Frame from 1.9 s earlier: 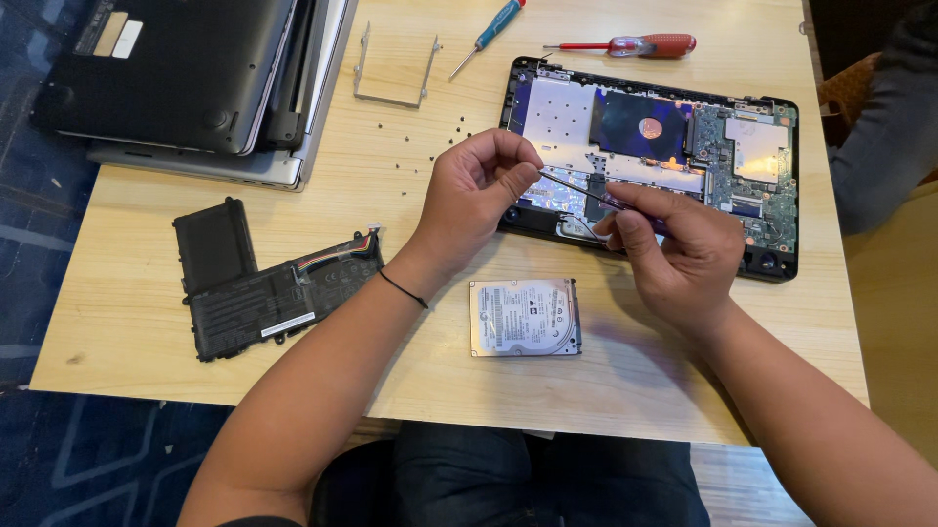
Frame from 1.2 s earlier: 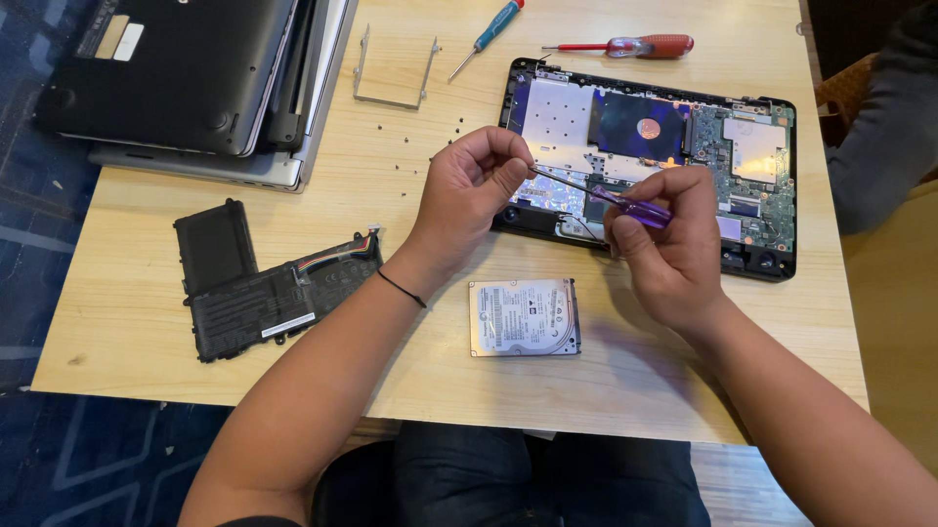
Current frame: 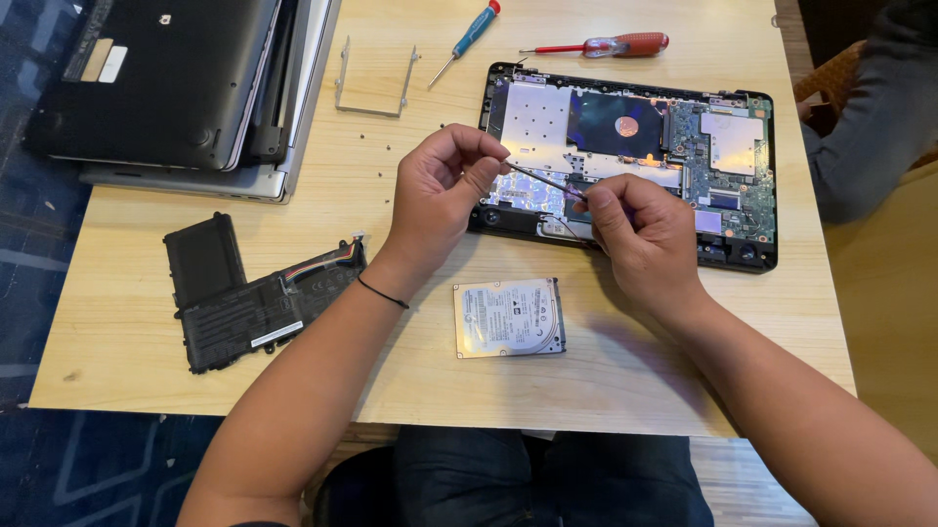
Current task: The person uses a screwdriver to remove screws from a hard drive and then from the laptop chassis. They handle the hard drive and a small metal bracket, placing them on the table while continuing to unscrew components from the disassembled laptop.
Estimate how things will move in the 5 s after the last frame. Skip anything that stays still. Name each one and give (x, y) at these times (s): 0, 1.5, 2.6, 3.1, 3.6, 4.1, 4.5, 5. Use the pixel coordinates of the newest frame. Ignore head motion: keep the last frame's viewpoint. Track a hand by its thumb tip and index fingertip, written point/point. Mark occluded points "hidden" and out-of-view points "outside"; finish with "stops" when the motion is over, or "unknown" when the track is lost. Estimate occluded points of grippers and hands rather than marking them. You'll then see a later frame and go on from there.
purple-handled screwdriver: (583, 198) (592, 187) (594, 190) (622, 163) stops
left hand: (500, 152)/(501, 151) (290, 137)/(311, 142) (307, 124)/(317, 139) (506, 265)/(504, 263) (537, 288)/(535, 284) (533, 267)/(525, 284) (532, 276)/(530, 283) (534, 276)/(531, 286)
right hand: (598, 190)/(581, 210) (601, 185)/(603, 199) (598, 188)/(599, 203) (631, 160)/(633, 176) (628, 153)/(625, 167) (626, 161)/(629, 176) stops

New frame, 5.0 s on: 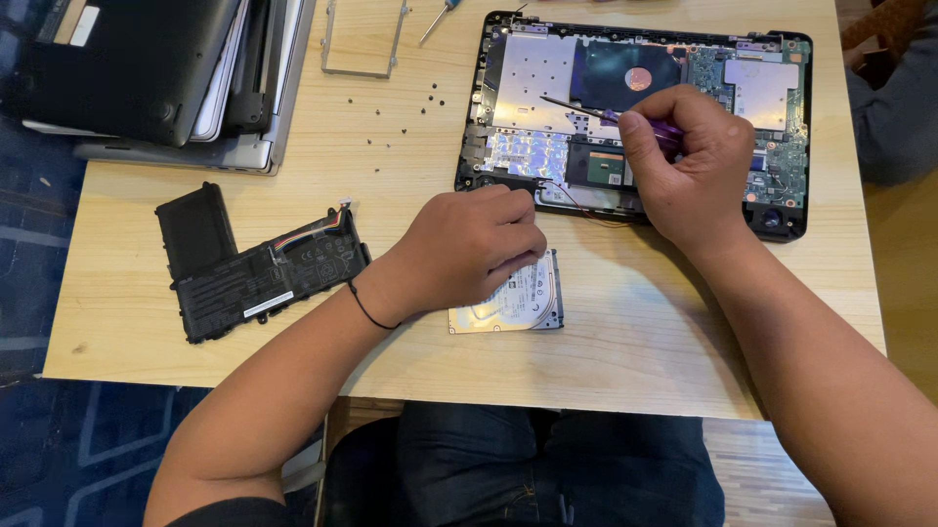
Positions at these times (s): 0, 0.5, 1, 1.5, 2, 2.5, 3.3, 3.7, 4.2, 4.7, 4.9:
purple-handled screwdriver: (621, 120) (620, 120) (618, 119) (619, 120) (621, 120) (620, 119) (620, 117) (619, 118) (637, 144) (641, 125) (648, 118)
left hand: (530, 244)/(527, 255) (543, 243)/(541, 251) (534, 241)/(541, 243) (545, 254)/(544, 255) (542, 277)/(541, 263) (553, 270)/(538, 263) (548, 267)/(541, 257) (546, 267)/(542, 250) (534, 229)/(545, 237) (543, 208)/(543, 220) (548, 214)/(547, 223)
right hand: (630, 112)/(633, 134) (627, 114)/(633, 135) (627, 114)/(633, 135) (627, 116)/(631, 136) (634, 110)/(629, 125) (630, 110)/(628, 124) (630, 108)/(628, 123) (633, 108)/(630, 124) (643, 127)/(647, 136) (645, 113)/(649, 121) (661, 103)/(661, 113)

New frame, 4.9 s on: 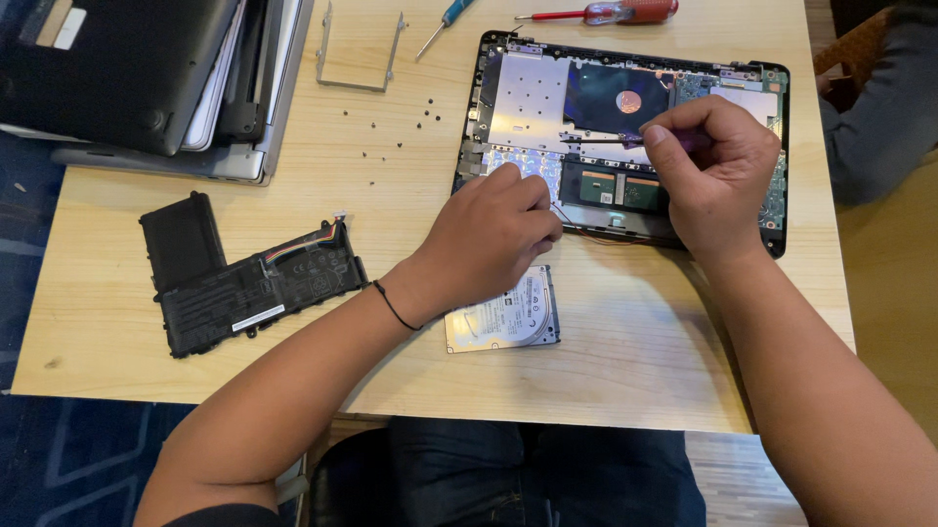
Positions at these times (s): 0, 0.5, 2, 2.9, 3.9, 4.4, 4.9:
purple-handled screwdriver: (640, 141) (644, 138) (629, 168) (624, 168) stops
left hand: (543, 230)/(542, 239) (559, 228)/(557, 236) (509, 245)/(504, 223) (508, 263)/(504, 241) (524, 280)/(523, 267) (529, 253)/(535, 264) (528, 250)/(533, 263)
right hand: (653, 127)/(653, 136) (656, 125)/(660, 135) (638, 157)/(640, 153) (631, 161)/(636, 154) (629, 161)/(636, 158) stops

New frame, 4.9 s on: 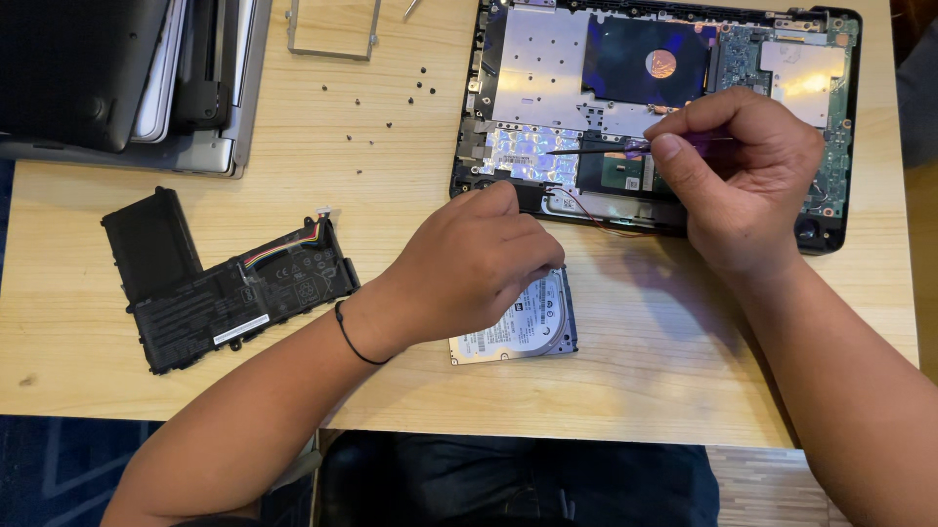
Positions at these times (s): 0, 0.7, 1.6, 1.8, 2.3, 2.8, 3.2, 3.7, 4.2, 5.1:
purple-handled screwdriver: (649, 148) (649, 148) (663, 336) (636, 353) (620, 356) (614, 355) (601, 352) (609, 357) (585, 345) (581, 346)
silver hard drive: (519, 319) (526, 326) (520, 335) (521, 332) (515, 333) (503, 338) stops
left hand: (539, 250)/(546, 265) (524, 250)/(539, 271) (529, 310)/(524, 319) (525, 302)/(523, 311) (526, 304)/(525, 308) (517, 303)/(515, 311) (521, 306)/(512, 310) (530, 311)/(515, 307) stops
right hand: (658, 134)/(667, 133) (659, 133)/(665, 130) (678, 352)/(678, 345) (644, 364)/(645, 355) (623, 369)/(630, 359) (617, 358)/(631, 373) (657, 383)/(609, 374) (594, 383)/(608, 354) (599, 350)/(600, 317) (586, 339)/(591, 300)

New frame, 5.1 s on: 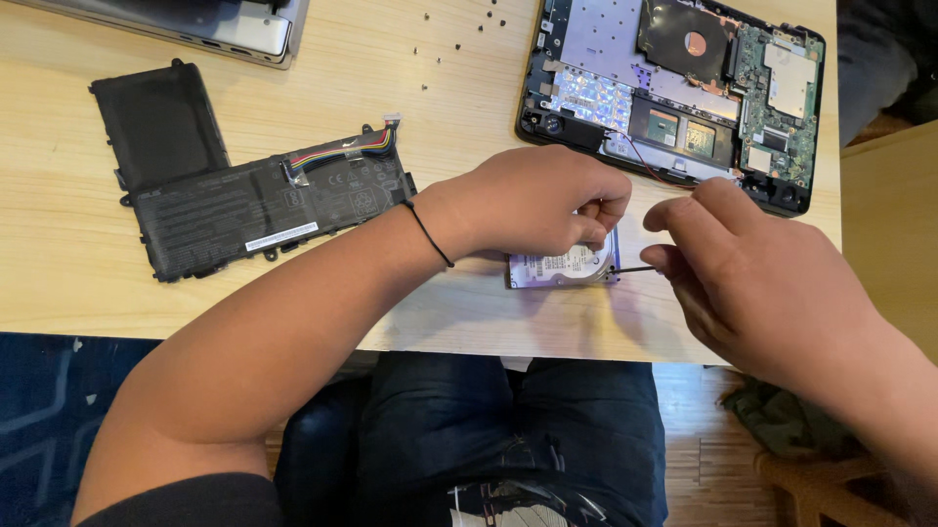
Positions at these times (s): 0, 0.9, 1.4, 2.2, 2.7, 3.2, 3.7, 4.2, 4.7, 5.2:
purple-handled screwdriver: (648, 268) (657, 267) (654, 265) (713, 265) (690, 263) (726, 283) (686, 275) (659, 275) (684, 274) (688, 274)
silver hard drive: (563, 261) (568, 259) (570, 261) (574, 265) (578, 266) (583, 270) (581, 271) stops
left hand: (594, 236)/(590, 231) (596, 237)/(590, 230) (594, 235)/(594, 235) (598, 239)/(592, 238) (602, 246)/(591, 244) (584, 242)/(586, 255) (576, 240)/(585, 254) (572, 239)/(584, 255) (581, 241)/(586, 253) (588, 249)/(587, 252)
right hand: (656, 260)/(660, 227) (661, 259)/(682, 235) (665, 267)/(655, 247) (745, 266)/(714, 256) (669, 266)/(688, 241) (748, 277)/(721, 276) (694, 264)/(679, 264) (673, 262)/(683, 275) (690, 264)/(694, 274) (694, 273)/(688, 274)

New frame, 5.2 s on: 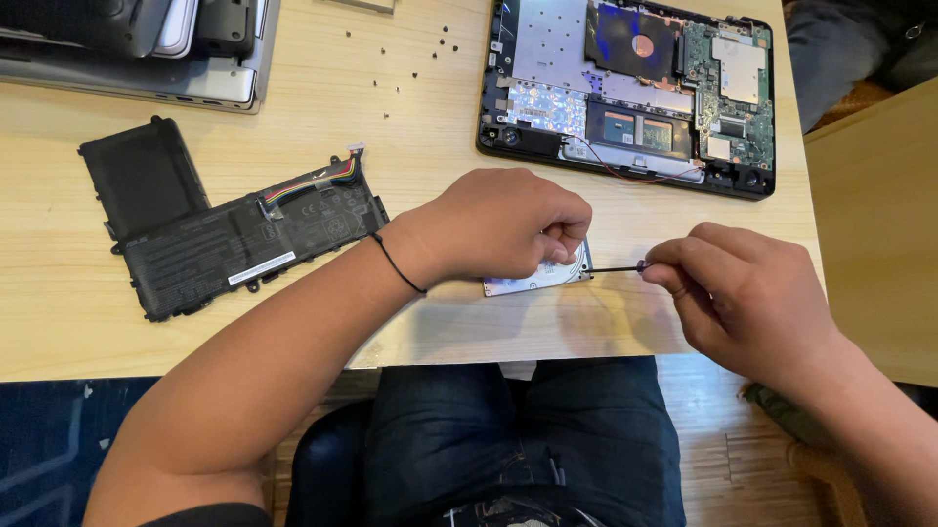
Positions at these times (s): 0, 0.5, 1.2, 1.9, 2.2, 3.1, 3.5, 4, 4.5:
purple-handled screwdriver: (645, 266) (558, 403) (618, 347) (681, 288) (659, 261) (608, 269) (619, 267) (600, 268) (656, 254)
right hand: (656, 265)/(651, 266) (674, 262)/(638, 258) (473, 453)/(479, 448) (672, 301)/(712, 277) (659, 261)/(706, 227) (617, 260)/(662, 280) (606, 283)/(616, 252) (652, 275)/(596, 256) (684, 249)/(652, 242)

